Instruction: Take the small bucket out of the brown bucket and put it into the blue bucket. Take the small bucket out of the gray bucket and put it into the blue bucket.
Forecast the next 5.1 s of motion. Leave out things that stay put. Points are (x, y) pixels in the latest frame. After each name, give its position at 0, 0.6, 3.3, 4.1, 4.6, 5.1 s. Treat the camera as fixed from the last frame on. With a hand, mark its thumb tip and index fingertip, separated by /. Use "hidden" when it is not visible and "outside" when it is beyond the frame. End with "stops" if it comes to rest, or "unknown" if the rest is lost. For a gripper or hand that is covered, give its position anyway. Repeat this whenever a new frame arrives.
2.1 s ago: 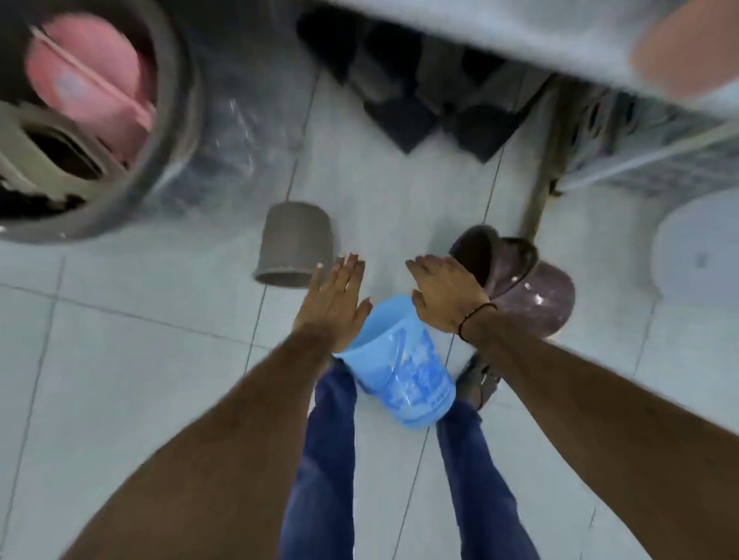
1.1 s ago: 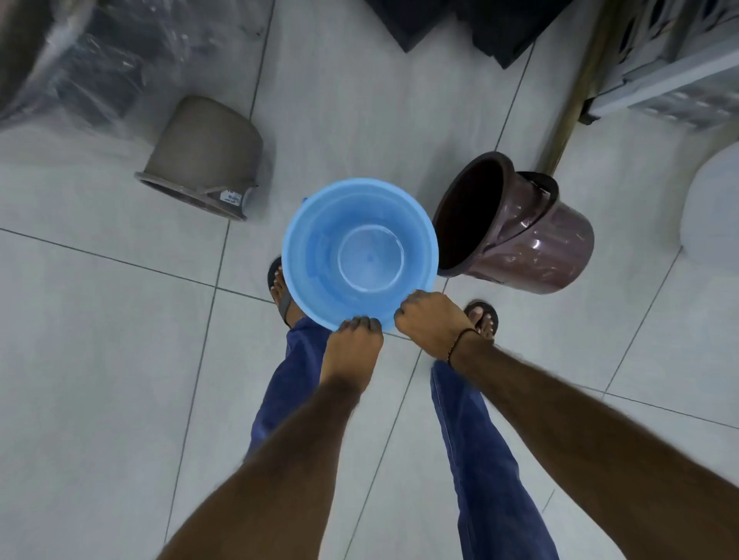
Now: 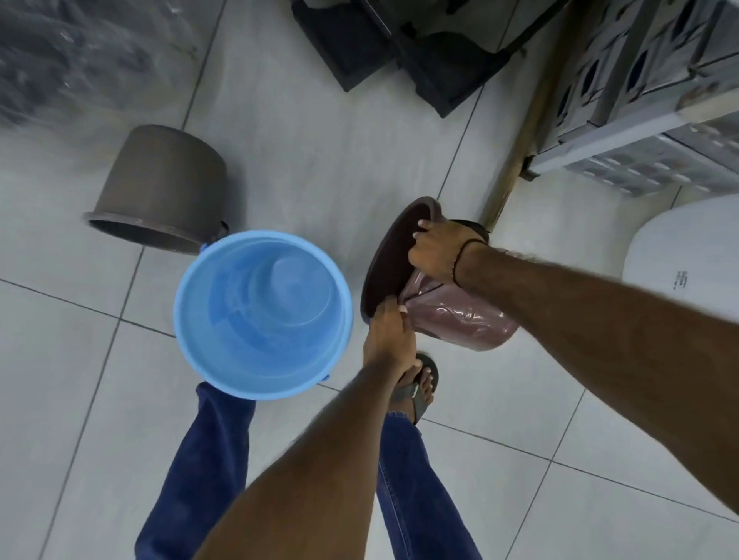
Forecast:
dark maroon-brown bucket: (439, 281) (451, 276) (458, 246) stops
small gray bucket: (162, 191) (162, 191) (212, 120) (232, 154) (242, 160) (196, 68)
left hand: (402, 313)/(397, 299) (444, 310)/(449, 294) (126, 149)/(131, 142) (180, 221)/(200, 191) (189, 206)/(212, 200) (94, 182)/(99, 154)
right hand: (428, 253)/(426, 251) (527, 268)/(501, 260) (175, 126)/(177, 112) (251, 208)/(251, 201) (282, 195)/(285, 196) (258, 143)/(273, 144)

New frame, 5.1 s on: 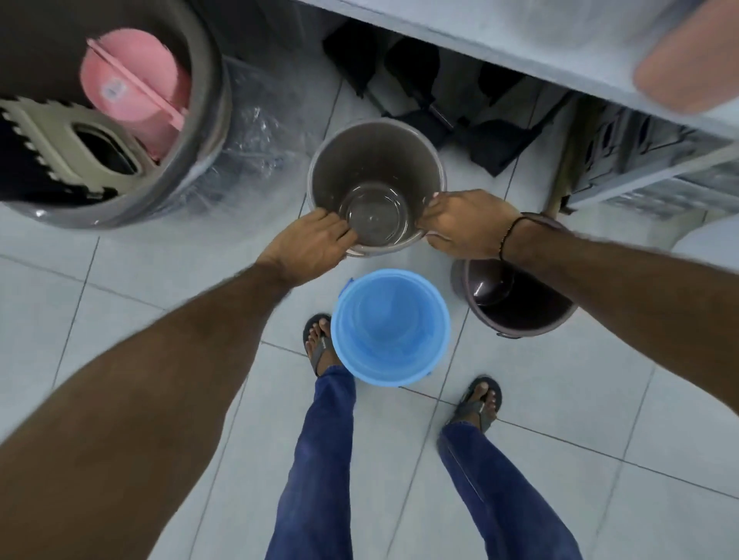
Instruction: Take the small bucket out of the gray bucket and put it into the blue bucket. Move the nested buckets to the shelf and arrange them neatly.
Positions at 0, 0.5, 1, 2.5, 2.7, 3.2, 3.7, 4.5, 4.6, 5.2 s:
light blue bucket: (390, 327) (390, 327) (390, 327) (547, 236) (547, 255) (504, 282) (508, 284) (515, 279) (515, 278) (485, 297)
dark maroon-brown bucket: (516, 283) (516, 283) (516, 283) (516, 283) hidden hidden hidden hidden hidden (574, 386)
small gray bucket: (376, 187) (388, 326) (392, 328) (594, 252) (593, 268) (536, 291) (547, 293) (536, 288) (537, 288) (544, 316)
left hand: (338, 251)/(343, 237) (358, 400)/(374, 378) (403, 407)/(399, 373) (558, 359)/(592, 324) (556, 354)/(588, 322) (505, 358)/(524, 327) (502, 297)/(492, 282) (479, 271)/(477, 287) (479, 272)/(478, 288) (443, 295)/(431, 325)
right hand: (431, 227)/(428, 224) (452, 370)/(448, 365) (441, 378)/(435, 356) (646, 340)/(627, 326) (633, 334)/(615, 324) (577, 339)/(560, 313) (598, 312)/(595, 313) (587, 299)/(567, 301) (586, 300)/(566, 302) (639, 284)/(629, 310)

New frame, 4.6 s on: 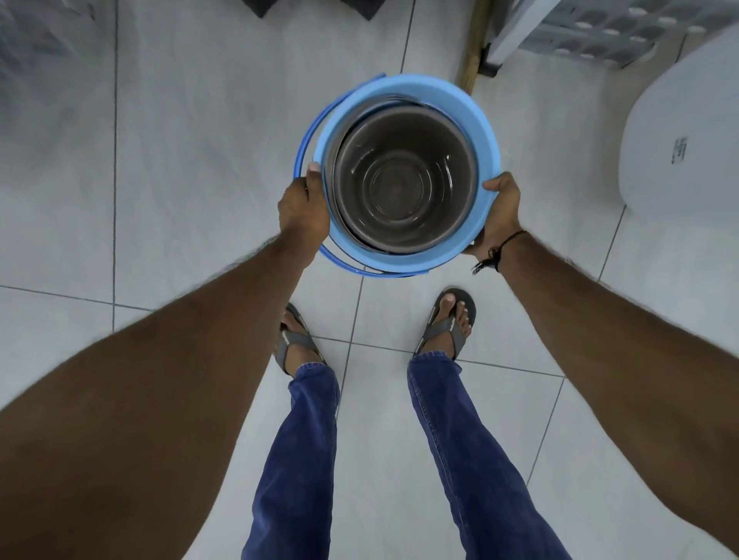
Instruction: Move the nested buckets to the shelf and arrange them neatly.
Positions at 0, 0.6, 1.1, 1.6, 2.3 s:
light blue bucket: (405, 174) (218, 194) hidden hidden hidden
small gray bucket: (404, 179) (172, 198) hidden hidden hidden
left hand: (312, 163)/(326, 192) outside/(73, 259) unknown
right hand: (478, 188)/(455, 197) (405, 72)/(339, 141) unknown

